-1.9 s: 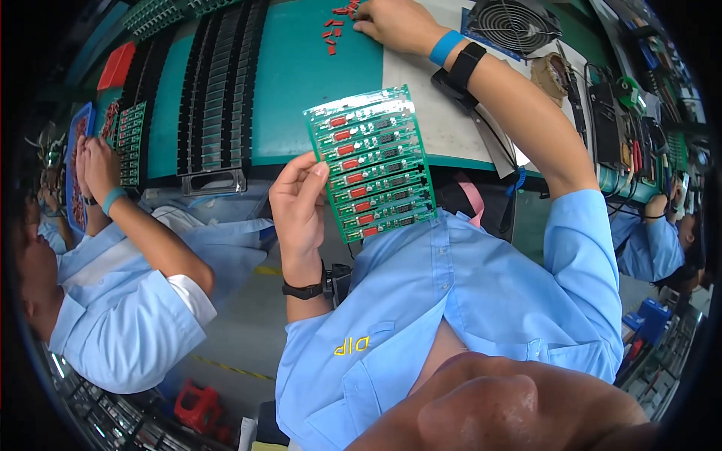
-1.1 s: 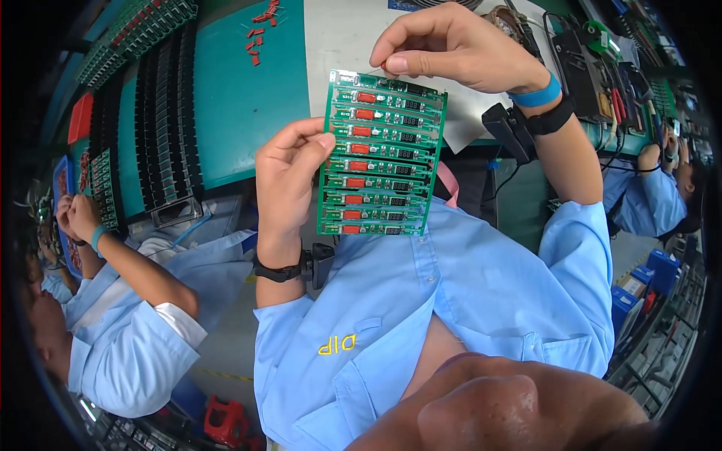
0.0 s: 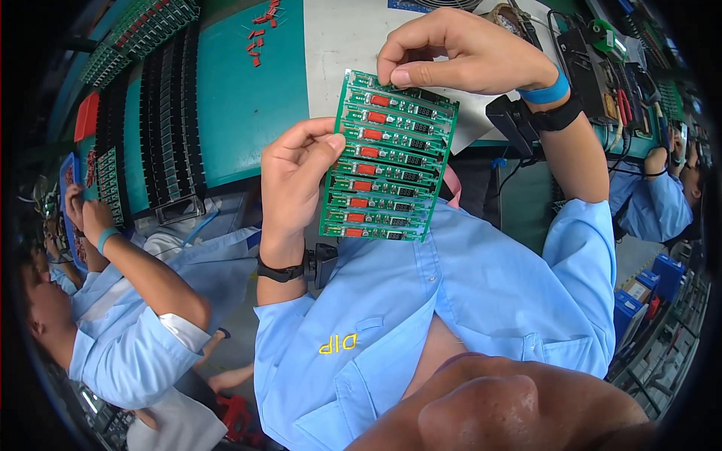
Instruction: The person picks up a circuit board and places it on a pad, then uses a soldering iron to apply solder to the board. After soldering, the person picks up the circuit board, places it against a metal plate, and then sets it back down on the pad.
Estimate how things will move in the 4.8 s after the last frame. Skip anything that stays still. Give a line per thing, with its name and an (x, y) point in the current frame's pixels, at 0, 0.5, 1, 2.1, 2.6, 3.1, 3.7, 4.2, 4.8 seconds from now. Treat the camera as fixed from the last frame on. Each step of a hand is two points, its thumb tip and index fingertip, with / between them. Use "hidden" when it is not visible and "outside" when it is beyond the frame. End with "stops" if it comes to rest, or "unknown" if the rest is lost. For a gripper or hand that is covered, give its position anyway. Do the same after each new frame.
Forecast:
green circuit board panel: (388, 157) (388, 154) (377, 147) (366, 90) (375, 79) (380, 85) (386, 93) (390, 95) (480, 77)
small red capacitor: (389, 83) (377, 82) (354, 75) (328, 29) hidden hidden hidden hidden hidden
metal plate with orange backing: (472, 115) (472, 115) (472, 115) (412, 62) (408, 54) (412, 55) (442, 75) (437, 81) (510, 101)
left hand: (336, 138)/(346, 123) (337, 138)/(347, 123) (316, 134)/(325, 117) (333, 98)/(330, 78) (360, 81)/(357, 63) unknown
right hand: (400, 87)/(382, 79) (391, 87)/(376, 78) (450, 78)/(446, 35) (422, 133)/(427, 69) (411, 122)/(413, 66) (410, 129)/(416, 67) (489, 63)/(485, 30) (459, 89)/(463, 38) (517, 108)/(544, 89)

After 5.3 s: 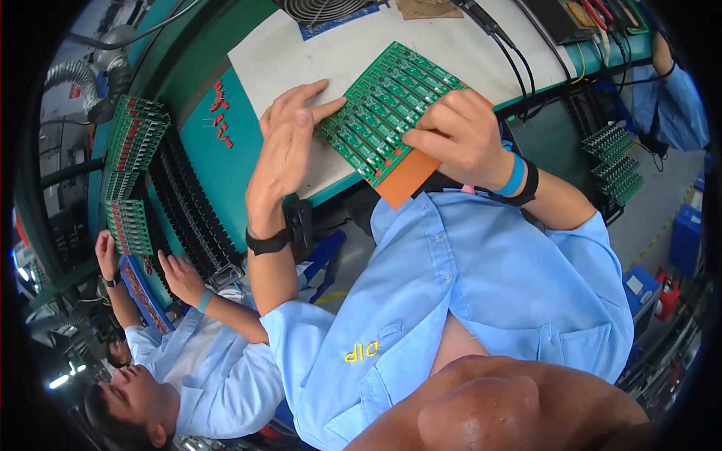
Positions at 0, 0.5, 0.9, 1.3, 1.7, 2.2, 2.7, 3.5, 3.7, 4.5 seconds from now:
green circuit board panel: (391, 113) (393, 112) (362, 82) stops
metal plate with orange backing: (411, 169) (408, 174) (356, 145) (375, 133) (386, 128) (392, 131) stops
black soldering iron: (481, 17) (481, 17) (481, 17) (481, 17) (499, 12) (514, 58) (500, 77) stops
left hand: (306, 108)/(340, 102) (335, 113)/(335, 99) (341, 92)/(315, 62) (337, 95)/(308, 56) (399, 70)/(387, 27) (401, 73)/(388, 35) (401, 76)/(390, 36) unknown
right hand: (427, 144)/(417, 131) (427, 183)/(413, 148) (366, 153)/(361, 126) (420, 87)/(419, 55) (511, 18)/(495, 1) (506, 70)/(511, 40) (490, 96)/(488, 64) (487, 96)/(485, 65) (486, 97)/(484, 64) (485, 102)/(486, 68)

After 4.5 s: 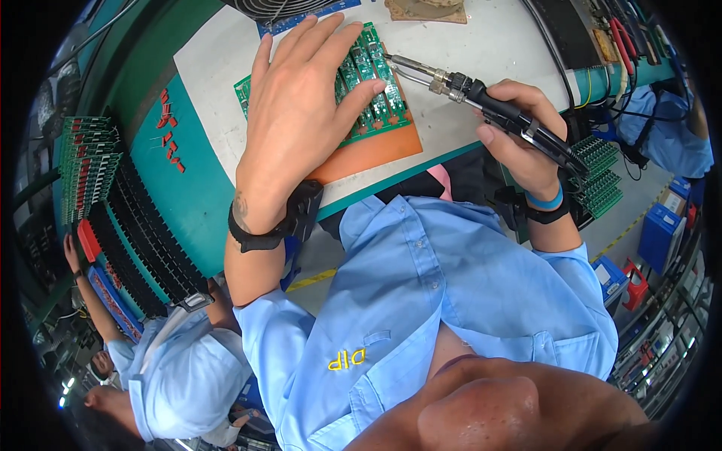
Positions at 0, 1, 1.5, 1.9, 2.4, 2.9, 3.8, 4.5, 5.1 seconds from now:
black soldering iron: (499, 110) (485, 107) (484, 110) (488, 113) (494, 118) (475, 111) (528, 77) (459, 111) (457, 112)

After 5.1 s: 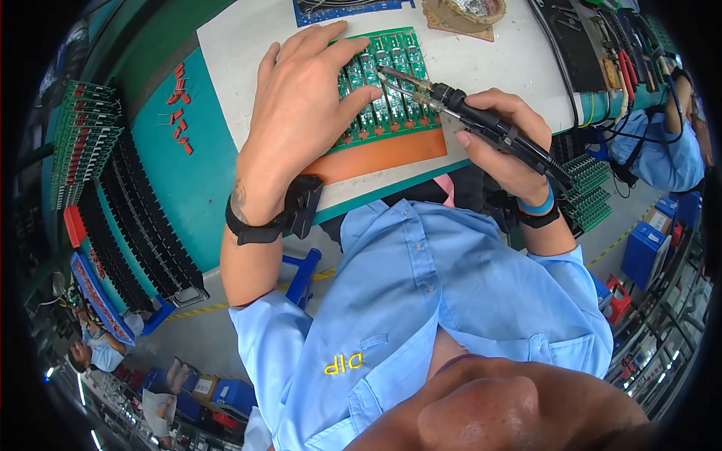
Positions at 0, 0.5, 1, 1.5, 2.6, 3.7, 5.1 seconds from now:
black soldering iron: (485, 121) (484, 122) (473, 120) (482, 120) (509, 136) (459, 127) (456, 129)
left hand: (366, 89)/(356, 44) (361, 84)/(350, 37) (350, 87)/(340, 44) (351, 86)/(340, 40) (345, 88)/(335, 38) (337, 94)/(330, 52) unknown
right hand: (461, 138)/(467, 100) (460, 141)/(467, 101) (450, 134)/(454, 97) (456, 136)/(463, 96) (494, 143)/(504, 101) (436, 141)/(431, 105) (435, 146)/(432, 107)

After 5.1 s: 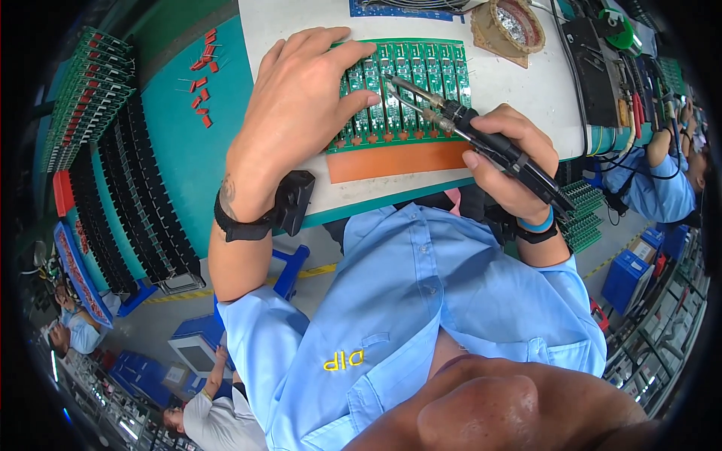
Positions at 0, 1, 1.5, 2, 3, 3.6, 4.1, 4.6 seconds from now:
black soldering iron: (492, 144) (477, 137) (473, 134) (481, 141) (490, 145) (508, 158) (462, 135) (460, 137)
right hand: (468, 157)/(474, 121) (453, 150)/(454, 114) (450, 146)/(450, 110) (460, 154)/(462, 116) (454, 167)/(489, 127) (477, 174)/(500, 133) (441, 149)/(442, 113) (439, 150)/(437, 114)

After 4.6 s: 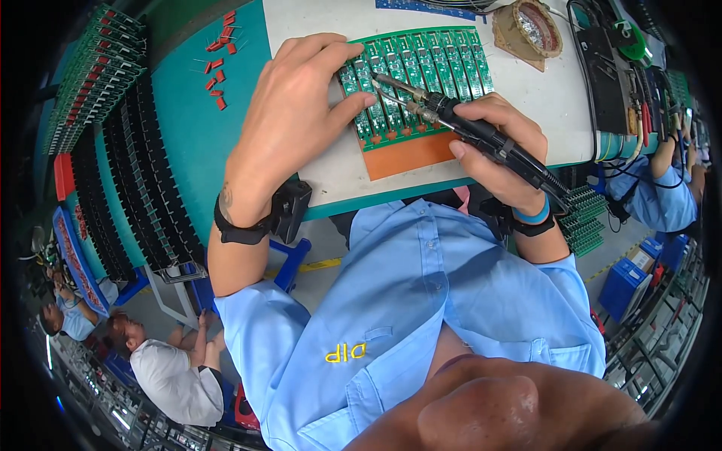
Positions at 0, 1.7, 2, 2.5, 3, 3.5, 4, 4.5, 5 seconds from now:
black soldering iron: (478, 133) (466, 134) (476, 134) (594, 102) (590, 87) (592, 100) (591, 102) (598, 109) (582, 118)
blue plastic stool: (285, 264) (285, 264) (285, 264) (285, 264) (285, 264) (251, 283) (234, 225) (220, 213) (226, 226)
right hand: (457, 145)/(458, 109) (446, 148)/(446, 113) (455, 149)/(458, 112) (571, 97)/(590, 80) (574, 87)/(589, 71) (578, 81)/(594, 70) (575, 89)/(589, 75) (577, 98)/(592, 83) (566, 105)/(586, 91)

